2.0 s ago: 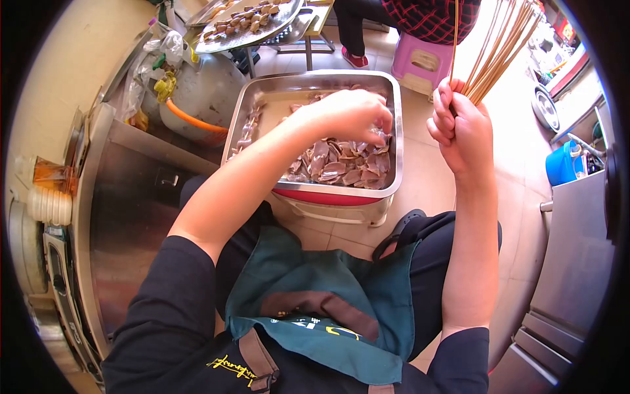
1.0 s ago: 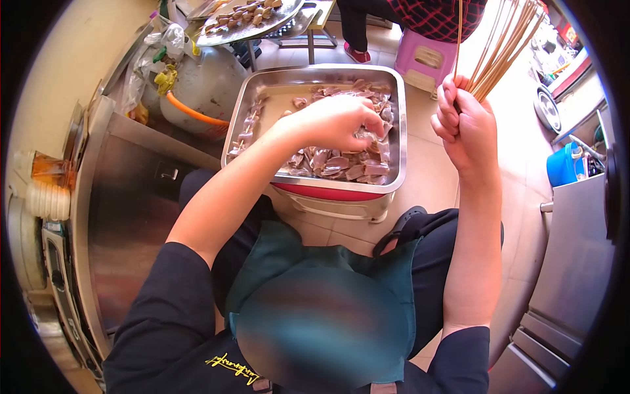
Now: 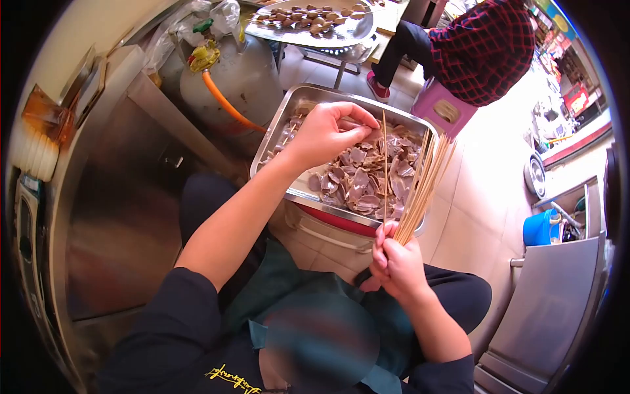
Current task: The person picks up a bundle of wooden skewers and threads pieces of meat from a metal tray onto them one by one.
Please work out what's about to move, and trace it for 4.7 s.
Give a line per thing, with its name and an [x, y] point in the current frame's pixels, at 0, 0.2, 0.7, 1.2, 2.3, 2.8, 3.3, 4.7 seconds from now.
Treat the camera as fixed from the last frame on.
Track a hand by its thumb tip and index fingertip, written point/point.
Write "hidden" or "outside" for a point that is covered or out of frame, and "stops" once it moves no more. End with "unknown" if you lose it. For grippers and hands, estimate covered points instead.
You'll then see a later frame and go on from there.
bundle of wooden skewers: [421, 192] [407, 196] [407, 196] [406, 197] [401, 182] [405, 189] [410, 183] [423, 137]
single wooden skewer: [385, 169] [372, 176] [371, 176] [371, 175] [371, 169] [377, 173] [381, 175] [390, 127]
slice of meat: [374, 125] [369, 118] [368, 116] [369, 112] [368, 114] [372, 119] [381, 123] [395, 139]
left hand: [369, 134]/[374, 126] [361, 122]/[367, 111] [361, 118]/[367, 107] [361, 120]/[369, 109] [367, 105]/[372, 105] [363, 105]/[372, 109] [375, 108]/[383, 113] [395, 130]/[396, 131]
right hand: [381, 245]/[381, 239] [369, 252]/[370, 244] unknown

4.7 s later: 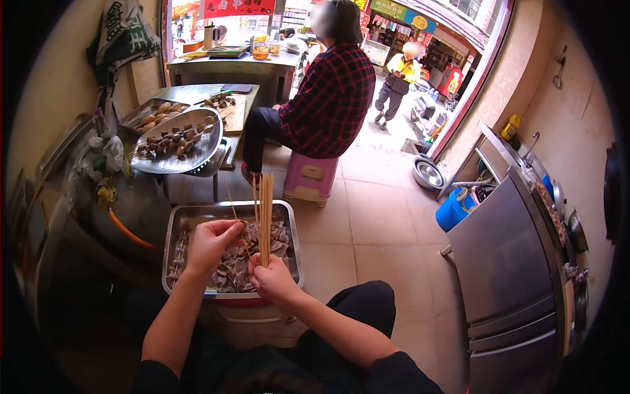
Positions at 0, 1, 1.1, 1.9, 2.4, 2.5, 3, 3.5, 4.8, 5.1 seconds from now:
bundle of wooden skewers: [265, 219] [266, 214] [265, 213] [275, 48] [258, 79] [262, 94] [294, 186] [313, 180] [317, 182] [322, 178]
single wooden skewer: [238, 223] [239, 214] [238, 214] [251, 61] [232, 86] [230, 92] [268, 197] [286, 193] [285, 173] [291, 175]
slice of meat: [243, 230] [249, 240] [248, 240] [252, 76] [238, 105] [238, 119] [272, 211] [290, 203] [295, 202] [300, 199]
left hand: [239, 224]/[243, 224] [247, 234]/[249, 234] [245, 233]/[249, 233] [244, 258]/[242, 251] [242, 258]/[239, 251] [242, 258]/[239, 251] [243, 267]/[245, 254] [248, 269]/[250, 255] [252, 234]/[251, 221] [235, 228]/[241, 219]
right hand: [255, 271]/[251, 270] [255, 261]/[253, 263] [256, 262]/[253, 263] [249, 95]/[246, 90] [244, 135]/[238, 135] [246, 152]/[242, 151] [282, 234]/[278, 236] [297, 227]/[296, 230] [301, 223]/[300, 227] [308, 222]/[306, 225]

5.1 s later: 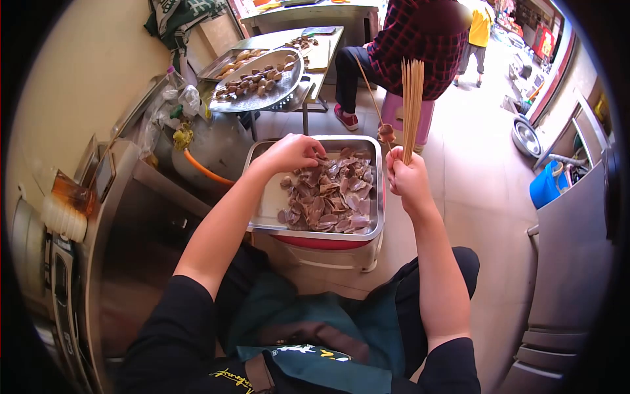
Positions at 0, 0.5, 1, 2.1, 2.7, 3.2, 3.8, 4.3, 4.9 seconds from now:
bundle of wooden skewers: [411, 110] [408, 109] [407, 109] [355, 181] [333, 199] [332, 201] [332, 199] [331, 202] [338, 192]
single wooden skewer: [375, 105] [370, 101] [370, 101] [322, 171] [304, 190] [302, 193] [302, 192] [302, 193] [308, 190]
slice of meat: [386, 133] [384, 133] [384, 133] [333, 203] [315, 220] [314, 222] [314, 221] [312, 221] [318, 216]
slice of meat: hidden hidden [338, 164] [295, 159] [281, 145] stops
left hand: [315, 163]/[322, 154] [335, 174]/[332, 164] [328, 165]/[328, 161] [293, 162]/[297, 150] [276, 143]/[281, 139] [277, 147]/[280, 138] [277, 146]/[281, 138] [278, 151]/[281, 143] [277, 142]/[283, 140]
right hand: [394, 161]/[390, 163] [392, 163]/[388, 164] [394, 164]/[389, 165] [338, 238]/[335, 235] [318, 250]/[319, 249] [318, 255]/[317, 251] [318, 254]/[318, 250] [316, 252]/[317, 250] [324, 246]/[322, 244]

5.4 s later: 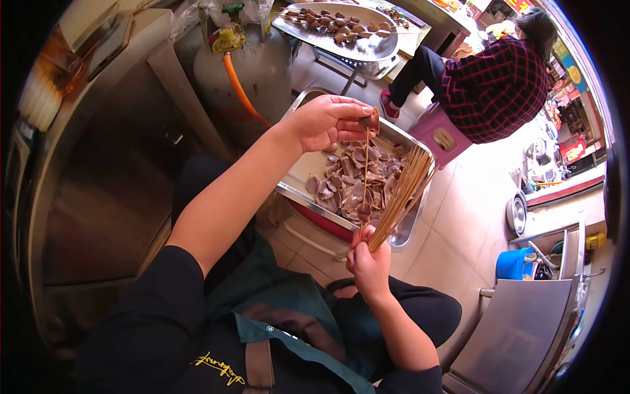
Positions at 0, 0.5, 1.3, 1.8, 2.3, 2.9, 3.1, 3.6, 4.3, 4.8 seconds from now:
bundle of wooden skewers: [399, 199] [398, 200] [429, 186] [429, 184] [431, 182] [426, 182] [428, 184] [484, 186] [467, 182] [418, 190]
single wooden skewer: [365, 173] [368, 176] [407, 163] [405, 162] [409, 153] [401, 153] [405, 155] [470, 153] [446, 152] [387, 164]
slice of meat: [364, 211] [365, 211] [398, 192] [398, 192] [401, 190] [394, 196] [398, 195] [457, 188] [438, 191] [384, 209]
slice of meat: [369, 120] [375, 124] [406, 170] [402, 170] [408, 163] [401, 170] [403, 174] [465, 169] [443, 171] [386, 187]
slice of meat: hidden hidden hidden hidden hidden hidden hidden hidden [379, 166] [369, 127]
left hand: [366, 107]/[373, 113] [372, 114]/[376, 121] [402, 184]/[399, 184] [401, 185]/[395, 188] [402, 184]/[400, 184] [402, 160]/[400, 164] [404, 166]/[402, 170] [395, 186]/[398, 175] [378, 167]/[382, 161] [370, 125]/[370, 123]
right hand: [359, 242]/[358, 243] [358, 244]/[357, 244] [383, 223]/[386, 220] [384, 220]/[385, 218] [389, 214]/[392, 213] [383, 222]/[386, 222] [387, 221]/[390, 222] [445, 210]/[447, 208] [426, 217]/[430, 215] [377, 238]/[379, 235]

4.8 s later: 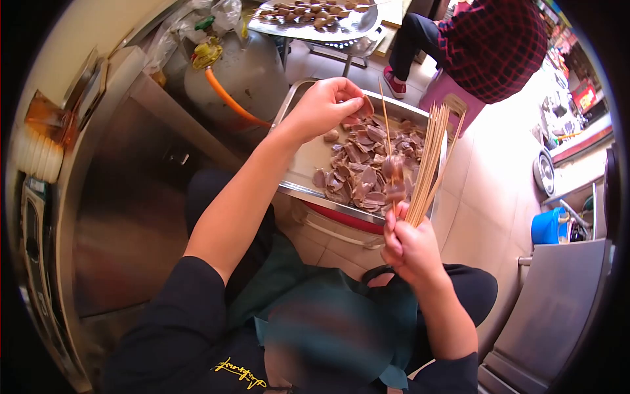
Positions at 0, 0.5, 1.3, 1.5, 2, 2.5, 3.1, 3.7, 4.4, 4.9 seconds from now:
bundle of wooden skewers: [428, 165] [408, 177] [409, 178] [413, 177] [418, 174] [421, 175] [422, 169] [452, 164] stops
single wooden skewer: [389, 143] [367, 153] [372, 160] [373, 159] [373, 149] [376, 152] [391, 142] [423, 135] stops
slice of meat: [395, 192] [377, 204] [378, 203] [380, 201] [383, 199] [383, 199] [389, 190] [421, 182] stops
slice of meat: [393, 167] [373, 182] [376, 182] [377, 180] [379, 178] [381, 177] [390, 166] [422, 159] stops
slice of meat: [363, 106] [352, 88] [361, 99] [363, 100] [361, 92] [364, 91] [395, 128] [423, 132] [429, 129] [428, 130]
left hand: [363, 104]/[364, 103] [349, 83]/[353, 80] [358, 100]/[366, 95] [363, 102]/[367, 96] [358, 84]/[362, 86] [357, 83]/[364, 84] [393, 121]/[396, 121] [361, 142]/[362, 132] [335, 150]/[334, 142] [355, 129]/[353, 125]
right hand: [392, 225]/[393, 222] [374, 239]/[376, 235] [376, 238]/[377, 234] [379, 236]/[380, 233] [383, 231]/[380, 230] [381, 228]/[380, 228] [380, 221]/[382, 218] [410, 209]/[415, 208] stops

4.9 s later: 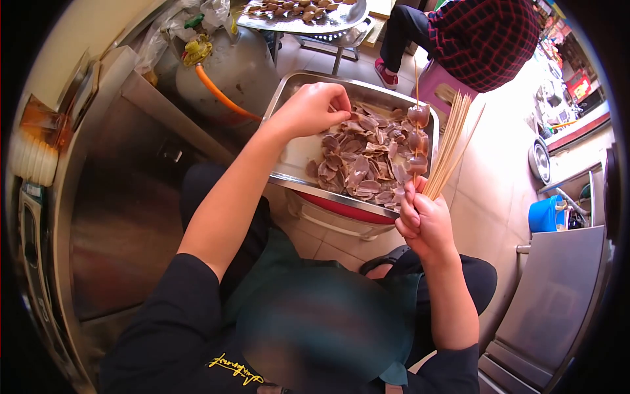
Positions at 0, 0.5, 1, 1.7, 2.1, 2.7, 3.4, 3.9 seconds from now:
bundle of wooden skewers: [447, 148] [440, 148] [442, 149] [445, 142] [454, 146] [450, 144] [448, 142] [423, 149]
single wooden skewer: [417, 118] [407, 123] [410, 121] [416, 114] [428, 113] [422, 114] [419, 112] [388, 121]
slice of meat: [417, 165] [408, 170] [411, 168] [416, 162] [428, 160] [421, 161] [418, 161] [394, 173]
slice of meat: [417, 141] [408, 147] [411, 144] [416, 138] [428, 137] [422, 137] [419, 135] [391, 149]
slice of meat: [418, 115] [408, 119] [411, 118] [417, 111] [429, 110] [422, 111] [419, 109] [388, 121]
left hand: [345, 118]/[344, 114] [346, 125]/[353, 124] [349, 132]/[347, 126] [328, 109]/[328, 101] [325, 147]/[341, 142] [342, 145]/[347, 140] [322, 155]/[323, 145] [339, 113]/[342, 113]
right hand: [408, 194]/[412, 194] [402, 203]/[405, 199] [404, 201]/[407, 197] [408, 191]/[412, 191] [419, 191]/[420, 187] [413, 189]/[416, 189] [411, 189]/[414, 189] [389, 207]/[391, 204]

